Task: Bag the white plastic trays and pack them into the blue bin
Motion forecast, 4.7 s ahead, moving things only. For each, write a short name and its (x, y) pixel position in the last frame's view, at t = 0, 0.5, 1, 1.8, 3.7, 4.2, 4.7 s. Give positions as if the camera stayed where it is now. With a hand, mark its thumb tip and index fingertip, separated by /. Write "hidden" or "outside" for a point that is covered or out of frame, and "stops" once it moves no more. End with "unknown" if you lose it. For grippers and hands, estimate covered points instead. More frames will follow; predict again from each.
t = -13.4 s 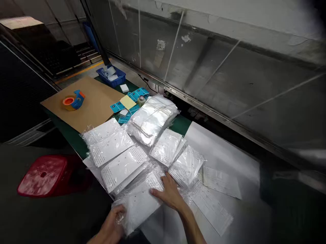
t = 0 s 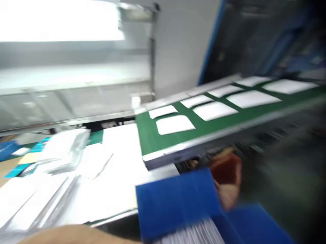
white perforated plastic tray: (175, 124) (175, 124) (171, 127) (162, 120) hidden hidden (77, 159)
white perforated plastic tray: (163, 111) (163, 111) (163, 111) (146, 116) hidden hidden hidden

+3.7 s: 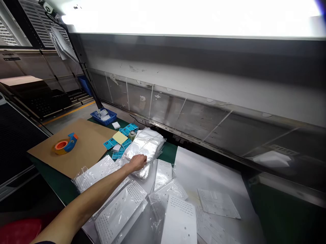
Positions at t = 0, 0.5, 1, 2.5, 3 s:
white perforated plastic tray: hidden hidden (165, 209) (170, 200) (172, 205)
clear plastic bag: hidden hidden (146, 164) (162, 224) (170, 237)
left hand: (147, 164)/(145, 161) (147, 164)/(145, 161) (144, 159)/(143, 158) (169, 211)/(168, 208) (168, 211)/(166, 217)

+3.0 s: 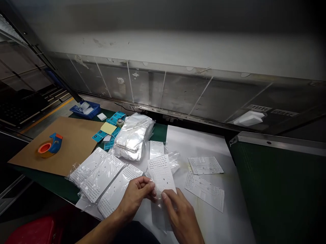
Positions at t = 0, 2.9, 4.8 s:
white perforated plastic tray: (162, 176) (160, 224) hidden
clear plastic bag: (159, 202) (150, 224) hidden
right hand: (165, 195)/(162, 199) (163, 210)/(156, 199) (163, 153)/(165, 150)

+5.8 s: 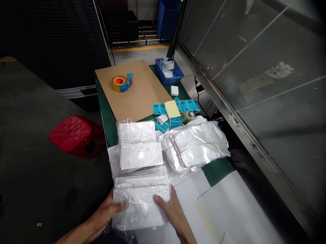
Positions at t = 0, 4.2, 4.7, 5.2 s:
stack of bagged white trays: (147, 189) (147, 189) (143, 186) (137, 193)
left hand: (128, 199)/(125, 182) (115, 187)/(117, 185) (131, 184)/(132, 181) (122, 190)/(118, 174)
right hand: (159, 196)/(169, 180) (158, 231)/(160, 217) (156, 180)/(167, 179) (158, 188)/(172, 174)

